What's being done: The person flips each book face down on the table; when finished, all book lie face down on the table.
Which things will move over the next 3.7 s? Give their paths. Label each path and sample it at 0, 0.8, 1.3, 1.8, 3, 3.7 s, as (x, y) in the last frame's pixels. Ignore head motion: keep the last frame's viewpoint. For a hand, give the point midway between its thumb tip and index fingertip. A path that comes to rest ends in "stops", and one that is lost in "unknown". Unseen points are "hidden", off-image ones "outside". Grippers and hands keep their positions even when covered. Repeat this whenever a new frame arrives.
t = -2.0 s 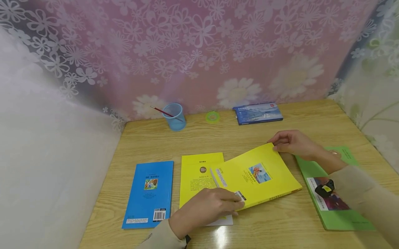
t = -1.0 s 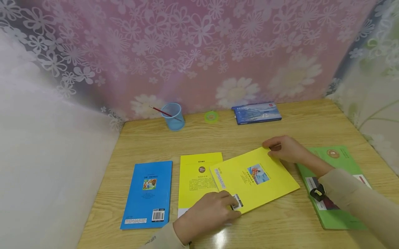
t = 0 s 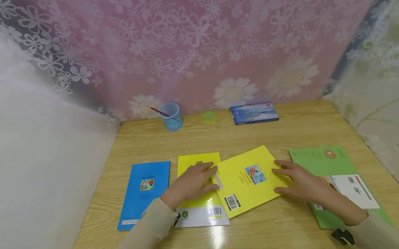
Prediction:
yellow book with a small colorful picture: (251, 180) (253, 181) (254, 183) (256, 182) (259, 183) (260, 183)
left hand: (223, 177) (225, 182) (226, 192) (233, 203) (247, 220) (252, 211)
right hand: (275, 180) (278, 181) (272, 173) (265, 168) (258, 167) (269, 181)

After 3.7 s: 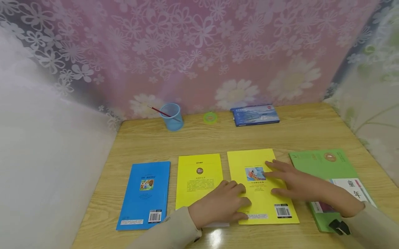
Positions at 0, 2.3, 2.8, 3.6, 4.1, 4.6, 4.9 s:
green book: (334, 189) (339, 189) (338, 195) (348, 183) (330, 175) (320, 179) (315, 183)
left hand: (253, 212) (306, 159) (305, 159) (306, 144) (303, 136) (295, 143) (291, 148)

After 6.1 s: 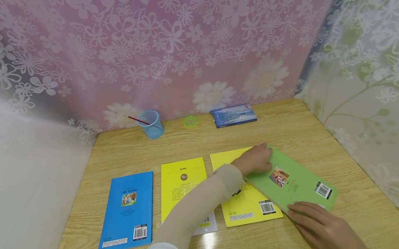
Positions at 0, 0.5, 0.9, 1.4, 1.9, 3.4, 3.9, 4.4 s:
green book: (288, 183) (290, 186) (288, 187) (289, 188) (292, 187) (300, 182) stops
left hand: (273, 162) (269, 168) (261, 183) (263, 184) (269, 178) (284, 171) (285, 170) (275, 178)
right hand: (294, 221) (300, 211) (309, 198) (311, 202) (313, 204) (314, 204) (307, 225) unknown

